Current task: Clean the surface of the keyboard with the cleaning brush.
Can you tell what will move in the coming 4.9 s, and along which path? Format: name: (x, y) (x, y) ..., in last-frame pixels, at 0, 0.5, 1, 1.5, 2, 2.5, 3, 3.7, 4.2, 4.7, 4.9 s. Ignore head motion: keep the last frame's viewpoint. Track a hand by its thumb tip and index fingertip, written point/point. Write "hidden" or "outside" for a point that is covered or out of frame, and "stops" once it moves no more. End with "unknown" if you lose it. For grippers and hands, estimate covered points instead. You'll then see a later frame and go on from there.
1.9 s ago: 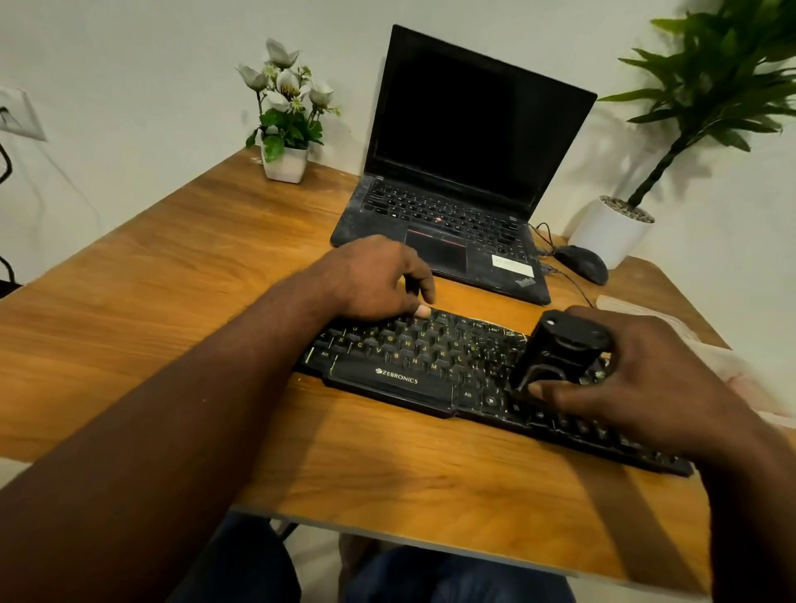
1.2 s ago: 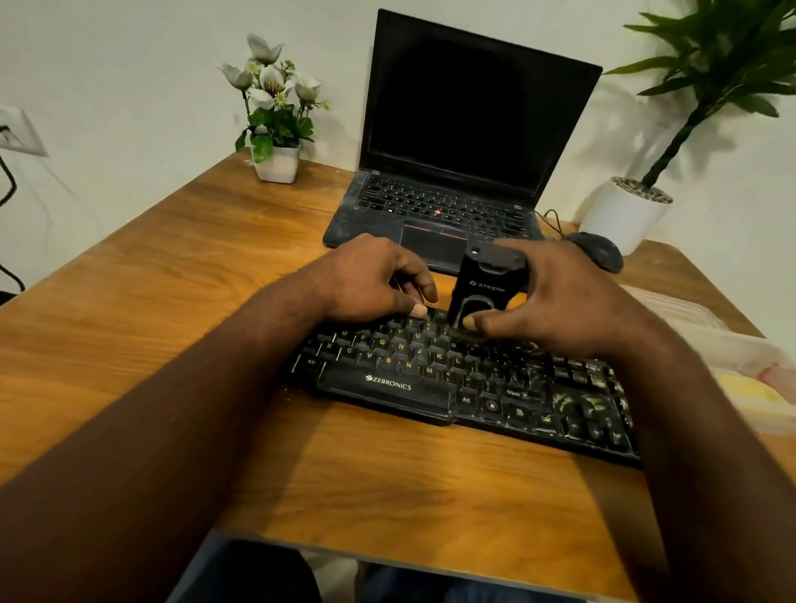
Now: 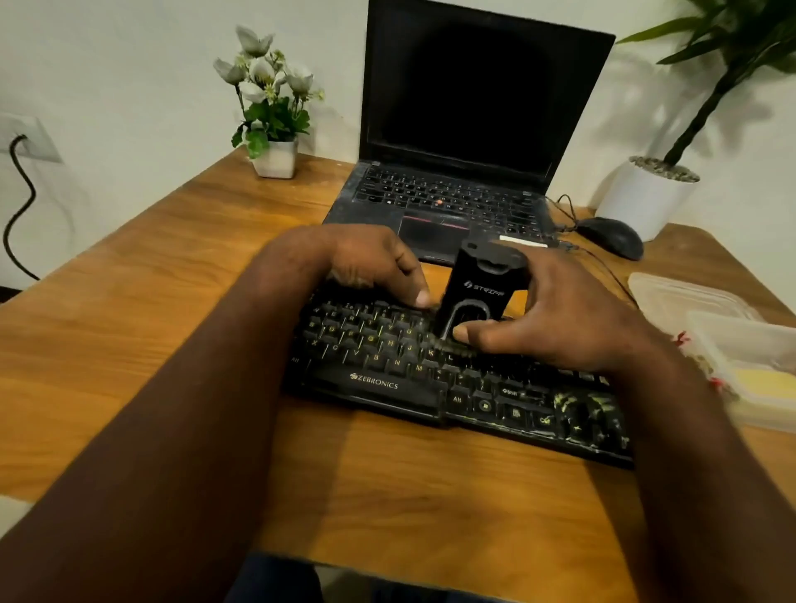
black cleaning brush: (479, 293) (533, 354) (396, 353) (377, 376) (598, 431) (421, 428) (488, 479) (515, 454) (507, 429) (471, 409) (503, 390)
left hand: (418, 310)/(418, 306) (428, 313)/(424, 311) (411, 307)/(416, 307) (419, 307)/(420, 308) (428, 310)/(420, 309) (431, 314)/(422, 312) (430, 315)/(420, 312) (444, 329)/(412, 309) (414, 398)/(415, 363) (403, 408)/(407, 373) (404, 404)/(413, 367)
right hand: (457, 338)/(455, 278) (497, 398)/(517, 350) (376, 381)/(389, 344) (354, 398)/(371, 360) (551, 461)/(588, 417) (389, 445)/(411, 398) (454, 492)/(482, 450) (475, 468)/(521, 428) (471, 447)/(509, 410) (450, 451)/(472, 394) (482, 433)/(496, 357)

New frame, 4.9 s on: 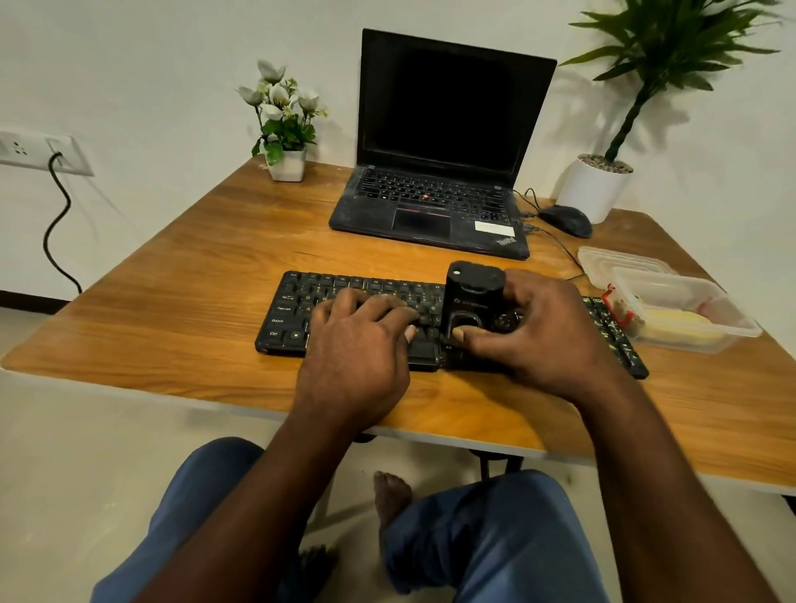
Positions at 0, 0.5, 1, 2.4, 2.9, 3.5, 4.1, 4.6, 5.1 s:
black cleaning brush: (471, 308) (443, 323) (439, 329) (439, 306) (418, 304) (466, 307) (414, 280) (442, 261) (438, 273)
left hand: (406, 327)/(411, 308) (401, 331)/(404, 311) (401, 330)/(406, 312) (385, 307)/(381, 302) stops
right hand: (459, 336)/(466, 289) (447, 353)/(433, 315) (444, 355)/(435, 319) (446, 332)/(433, 296) (429, 327)/(419, 298) (471, 335)/(464, 307) (419, 305)/(411, 273) (439, 287)/(438, 250) (435, 298)/(433, 257)

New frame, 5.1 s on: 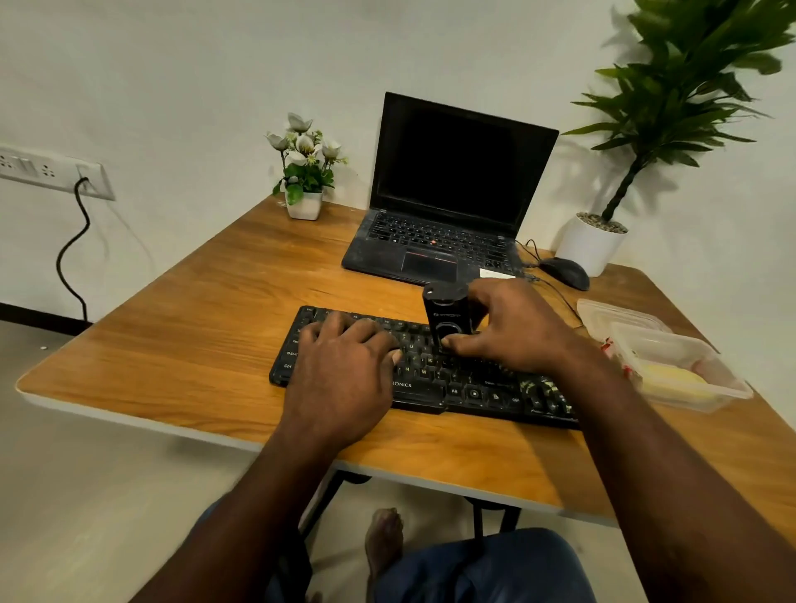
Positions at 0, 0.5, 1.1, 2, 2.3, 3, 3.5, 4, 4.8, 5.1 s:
black cleaning brush: (449, 320) (527, 355) (524, 371) (521, 384) (485, 337) (507, 373) (505, 351) (487, 376) (533, 387) (591, 401)
left hand: (393, 348)/(393, 344) (388, 350)/(389, 341) (460, 371)/(450, 356) (451, 380)/(457, 359) (451, 377)/(459, 358) (448, 375)/(458, 355) (448, 375)/(456, 353) (446, 375)/(453, 351) (442, 378)/(454, 358) (444, 378)/(454, 358)
right hand: (445, 343)/(445, 304) (515, 380)/(519, 344) (514, 401)/(515, 359) (502, 410)/(513, 367) (480, 359)/(484, 321) (506, 402)/(495, 362) (500, 379)/(496, 342) (482, 401)/(478, 363) (516, 418)/(525, 378) (561, 419)/(591, 376)

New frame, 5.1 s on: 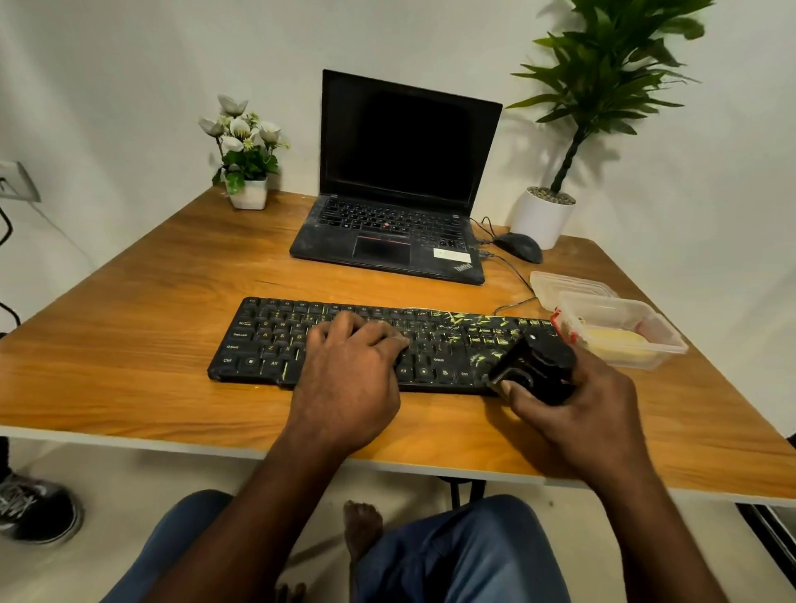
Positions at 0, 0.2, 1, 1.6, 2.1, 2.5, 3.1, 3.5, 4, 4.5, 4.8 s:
black cleaning brush: (532, 369) (494, 377) (464, 354) (472, 359) (525, 322) (441, 355) (548, 345) (489, 341) (483, 313) (446, 288) (435, 278)
left hand: (390, 360)/(403, 339) (390, 366)/(400, 342) (449, 389)/(430, 340) (447, 383)/(434, 329) (442, 388)/(426, 341) (436, 384)/(417, 337) (449, 393)/(434, 354) (450, 392)/(443, 343) (447, 394)/(441, 350) (440, 365)/(409, 336) (436, 369)/(406, 343)
right hand: (506, 389)/(531, 345) (469, 403)/(489, 361) (463, 378)/(464, 341) (466, 388)/(455, 336) (505, 346)/(515, 315) (440, 378)/(434, 338) (530, 370)/(539, 335) (482, 360)/(484, 320) (474, 333)/(475, 299) (436, 313)/(442, 286) (426, 300)/(433, 273)

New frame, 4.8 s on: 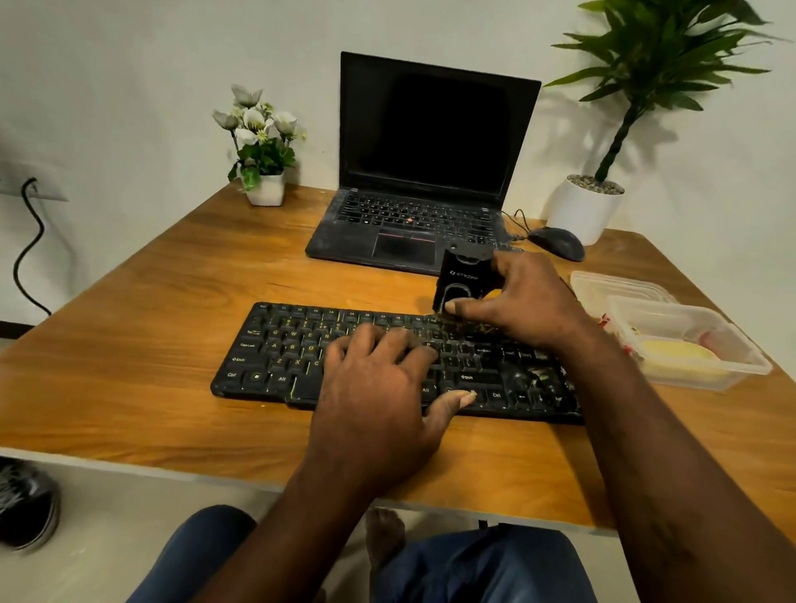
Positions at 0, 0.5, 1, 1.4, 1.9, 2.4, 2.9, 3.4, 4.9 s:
black cleaning brush: (461, 282) (460, 298) (456, 280) (452, 282) (489, 304) (448, 311) (442, 311) (485, 298) (424, 305)
left hand: (462, 390)/(428, 356) (461, 386)/(428, 349) (469, 386)/(431, 344) (468, 387)/(431, 343) (465, 389)/(427, 354) (465, 387)/(424, 356) (467, 388)/(425, 354) (466, 386)/(431, 339) (352, 355)/(338, 297)
right hand: (451, 308)/(460, 276) (451, 326)/(455, 290) (442, 308)/(454, 270) (439, 308)/(450, 266) (476, 339)/(474, 297) (430, 338)/(443, 308) (426, 339)/(437, 306) (465, 327)/(472, 288) (411, 335)/(415, 297)

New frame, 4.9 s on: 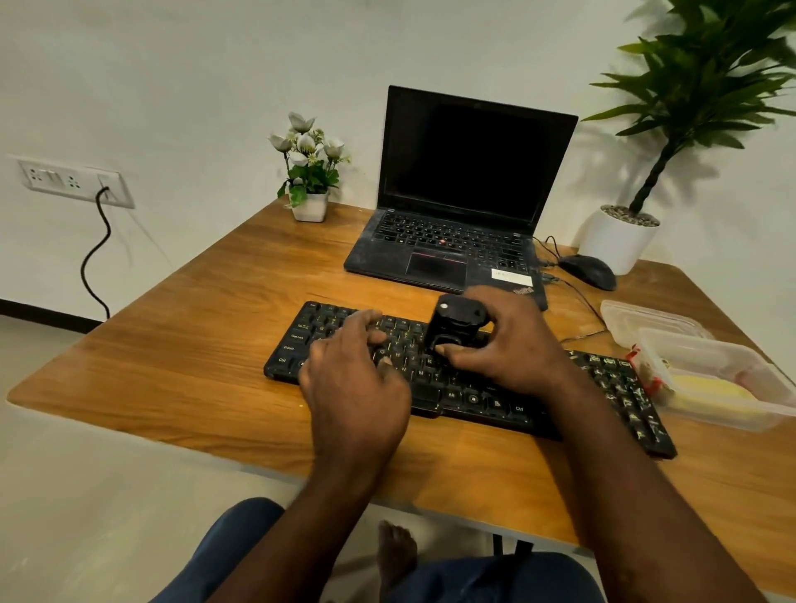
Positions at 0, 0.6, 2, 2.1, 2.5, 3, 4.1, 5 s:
black cleaning brush: (455, 323) (508, 327) (499, 348) (538, 354) (465, 346) (554, 350) (502, 343) (486, 293)
left hand: (385, 365)/(376, 310) (379, 368)/(370, 309) (490, 390)/(440, 338) (489, 389)/(439, 334) (487, 393)/(410, 290) (492, 391)/(421, 292) (489, 392)/(424, 297) (489, 395)/(447, 334)
right hand: (442, 351)/(447, 315) (492, 356)/(493, 323) (481, 377)/(487, 340) (519, 385)/(522, 347) (452, 369)/(454, 331) (533, 382)/(537, 340) (497, 372)/(495, 343) (476, 319)/(480, 288)

